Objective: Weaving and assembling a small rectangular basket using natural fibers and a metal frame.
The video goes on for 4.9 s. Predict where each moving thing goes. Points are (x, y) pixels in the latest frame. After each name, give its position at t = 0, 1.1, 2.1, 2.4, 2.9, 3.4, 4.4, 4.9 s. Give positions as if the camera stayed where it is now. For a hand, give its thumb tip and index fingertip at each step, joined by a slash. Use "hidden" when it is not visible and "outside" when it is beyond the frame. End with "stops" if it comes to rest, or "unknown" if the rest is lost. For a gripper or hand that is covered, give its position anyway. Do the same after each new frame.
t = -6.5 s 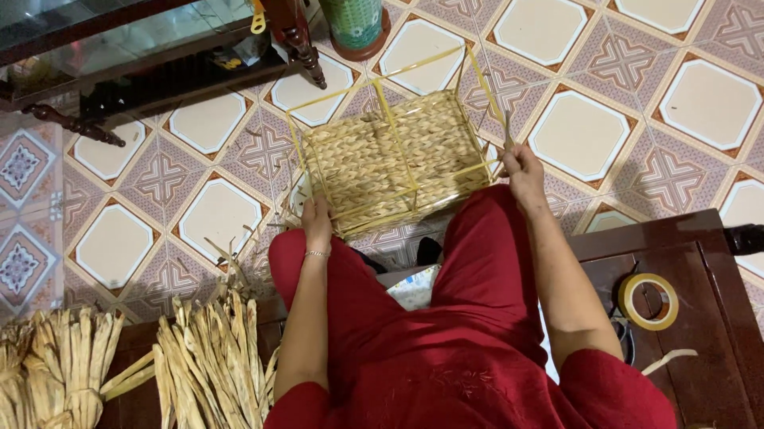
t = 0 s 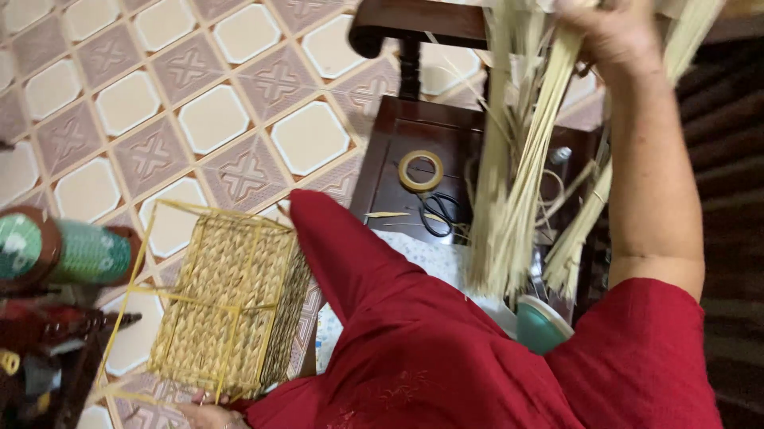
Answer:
yellow metal basket frame with woven base: (221, 304) (240, 300) stops
bundle of thin pale sticks: (543, 131) (305, 220) (235, 260) (234, 258) (236, 253) (138, 333) outside outside
thin pale stick: hidden hidden hidden hidden (297, 282) (276, 295) (255, 270) (276, 363)
brown dried fiber strand: hidden (236, 159) (288, 266) (292, 271) (301, 262) (320, 265) (328, 254) (303, 325)
left hand: (180, 398)/(197, 383) (233, 371)/(230, 374) (300, 315)/(306, 311) (318, 313)/(323, 309) (335, 307)/(338, 306) (221, 344)/(229, 345) (59, 405)/(15, 396) (208, 413)/(210, 396)
right hand: (556, 9)/outside (229, 184)/(233, 182) (289, 297)/(293, 298) (295, 301)/(295, 299) (306, 289)/(309, 289) (327, 293)/(324, 293) (327, 288)/(326, 286) (311, 343)/(313, 341)

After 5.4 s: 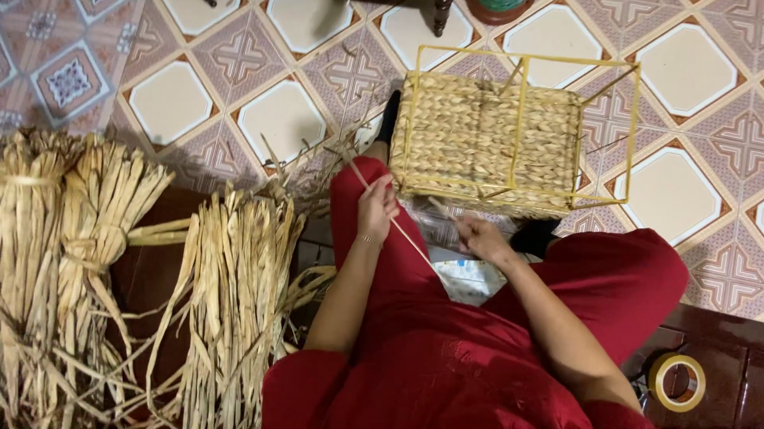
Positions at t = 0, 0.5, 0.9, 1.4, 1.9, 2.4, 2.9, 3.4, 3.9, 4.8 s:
thin pale stick: (376, 197) (368, 142) (368, 141) (384, 136) (445, 144) (492, 154) (482, 201) (423, 198) (449, 144) (506, 224)
brown dried fiber strand: (444, 211) (424, 191) (426, 185) (431, 189) (474, 208) (503, 171) (490, 125) (484, 138) (497, 177) (482, 92)
left hand: (383, 180)/(390, 177) (407, 176)/(409, 172) (409, 176)/(411, 172) (423, 177)/(416, 174) (425, 180)/(422, 171) (421, 183)/(424, 179) (424, 185)/(426, 182) (422, 188)/(425, 184) (423, 192)/(425, 173) (422, 191)/(429, 184)
right hand: (455, 225)/(453, 223) (431, 193)/(428, 191) (437, 190)/(435, 192) (446, 201)/(437, 194) (438, 145)/(455, 132) (472, 144)/(474, 132) (463, 171)/(460, 176) (436, 225)/(436, 206) (510, 143)/(494, 159) (465, 172)/(465, 180)

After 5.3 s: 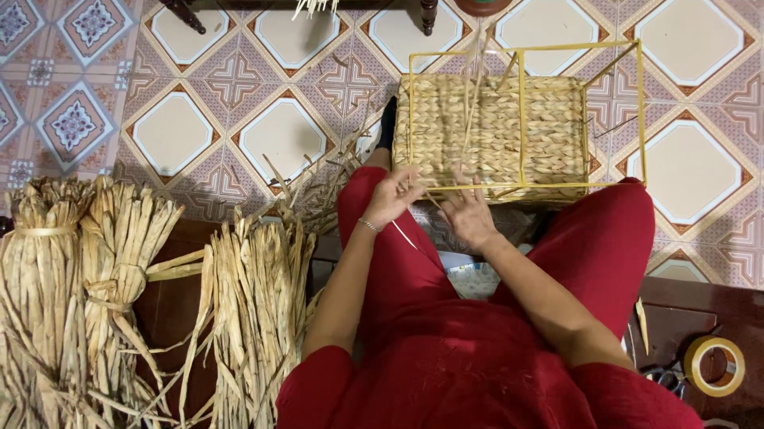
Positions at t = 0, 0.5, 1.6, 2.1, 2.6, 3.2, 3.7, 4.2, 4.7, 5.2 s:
thin pale stick: (466, 137) (322, 128) (400, 100) (409, 106) (411, 110) (426, 114) (411, 99) (398, 104) (389, 104) (412, 99)
brown dried fiber strand: (439, 205) (481, 197) (470, 196) (468, 199) (466, 162) (466, 90) (429, 210) (451, 155) (437, 172) (458, 156)
left hand: (418, 185)/(417, 172) (311, 105)/(325, 102) (405, 105)/(407, 105) (422, 161)/(417, 165) (421, 178)/(419, 165) (423, 180)/(426, 173) (422, 184)/(426, 179) (419, 180)/(420, 185) (421, 176)/(427, 171) (422, 186)/(421, 169)
right hand: (445, 217)/(439, 201) (453, 241)/(454, 230) (441, 243)/(434, 241) (434, 245)/(429, 247) (463, 131)/(455, 142) (505, 50)/(456, 74) (424, 220)/(421, 202) (424, 208)/(426, 201) (435, 208)/(432, 214) (469, 144)/(487, 147)

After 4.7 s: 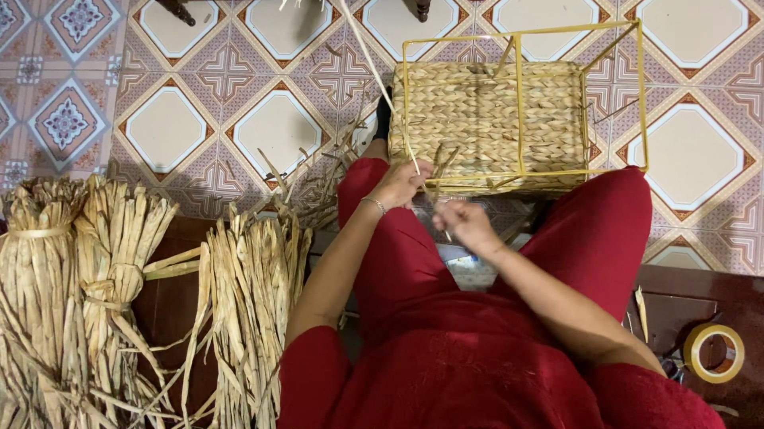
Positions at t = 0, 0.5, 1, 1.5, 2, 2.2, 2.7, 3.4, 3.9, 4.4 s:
thin pale stick: (390, 105) (414, 98) (420, 194) (399, 102) (406, 98) (424, 97) (421, 193) (387, 91) stops
brown dried fiber strand: (439, 173) (460, 156) (439, 134) (456, 159) (493, 200) (462, 151) (463, 121) (461, 180) (459, 173) (459, 169)
left hand: (423, 177)/(429, 172) (425, 187)/(424, 170) (424, 186)/(424, 184) (423, 195)/(430, 186) (427, 188)/(430, 169) (429, 192)/(434, 174) (430, 186)/(435, 181) (343, 105)/(346, 98) (299, 21)/(296, 12) (305, 30)/(304, 30)
right hand: (438, 209)/(435, 215) (471, 144)/(490, 146) (445, 130)/(449, 118) (435, 225)/(437, 211) (503, 134)/(486, 148) (508, 105)/(486, 112) (456, 201)/(456, 188) (452, 213)/(447, 201) (451, 209)/(446, 196) (452, 208)/(447, 195)

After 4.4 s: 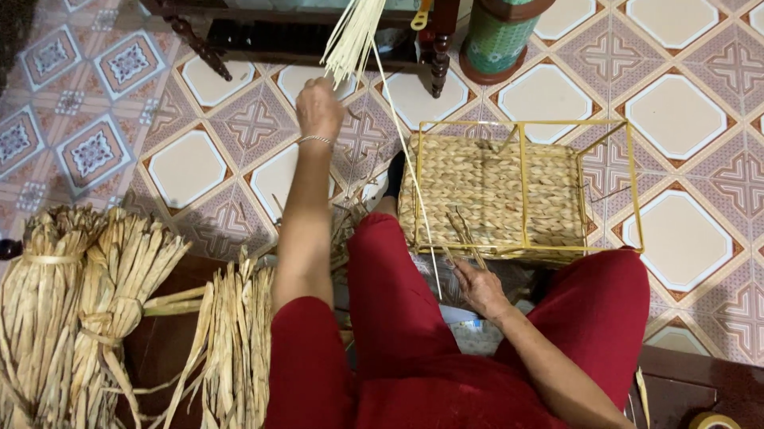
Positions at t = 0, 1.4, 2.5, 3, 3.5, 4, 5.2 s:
thin pale stick: hidden (405, 269) (433, 164) (413, 157) (410, 154) (418, 155) (406, 153)
brown dried fiber strand: (466, 236) (461, 258) (483, 283) (461, 229) (446, 240) (461, 238) (449, 240)
left hand: (329, 97)/(329, 96) (397, 258)/(401, 250) (440, 230)/(435, 231) (439, 237)/(438, 224) (436, 235)/(442, 236) (439, 238)/(440, 243) (434, 235)/(440, 229)
right hand: (456, 274)/(452, 260) (450, 296)/(448, 284) (489, 240)/(486, 256) (489, 164)/(459, 171) (462, 248)/(457, 255) (463, 229)/(458, 241) (452, 258)/(454, 258)

